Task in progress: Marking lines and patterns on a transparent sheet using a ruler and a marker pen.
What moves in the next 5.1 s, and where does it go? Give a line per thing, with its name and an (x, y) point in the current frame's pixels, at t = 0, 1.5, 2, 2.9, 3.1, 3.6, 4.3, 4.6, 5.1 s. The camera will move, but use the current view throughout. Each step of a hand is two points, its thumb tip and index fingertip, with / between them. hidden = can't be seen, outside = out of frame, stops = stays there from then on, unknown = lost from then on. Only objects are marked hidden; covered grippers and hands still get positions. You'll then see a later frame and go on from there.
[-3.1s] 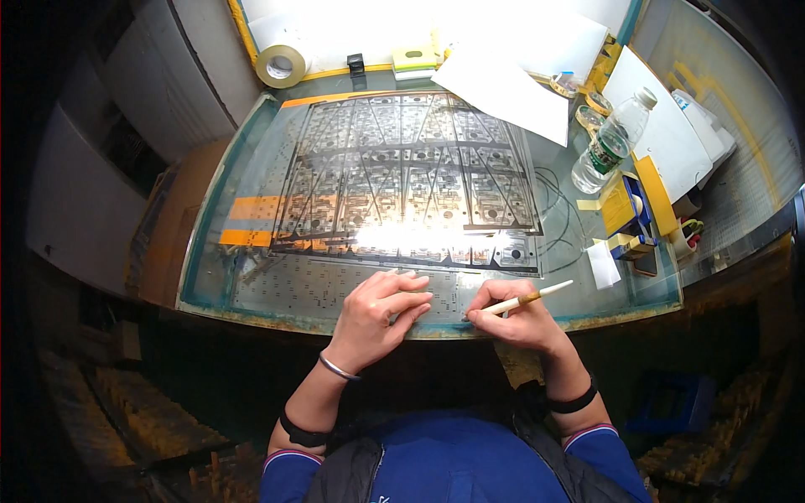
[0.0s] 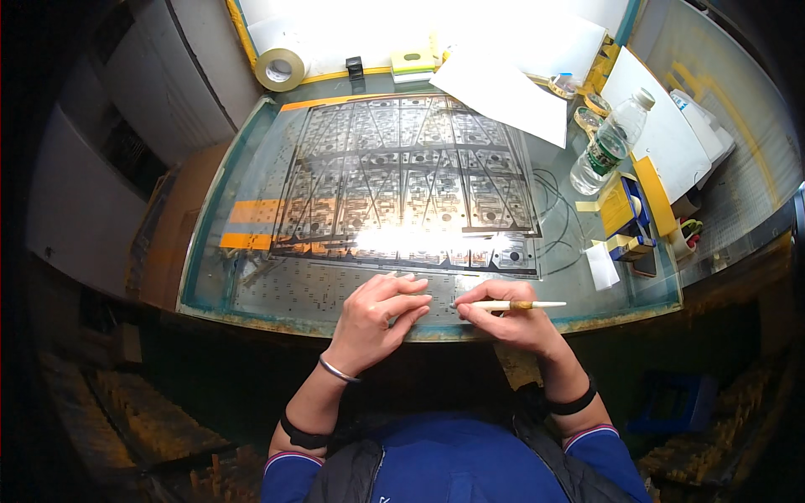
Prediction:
white pen-like tool with a brown band: (509, 304) (518, 299) (519, 300) (523, 299) (523, 299) (523, 299) (523, 297) stops
right hand: (462, 312)/(459, 303) (471, 304)/(473, 304) (474, 305)/(476, 305) (476, 304)/(480, 306) (477, 305)/(480, 305) (477, 304)/(481, 306) (478, 311)/(481, 312) (479, 309)/(482, 311) (483, 305)/(484, 307)

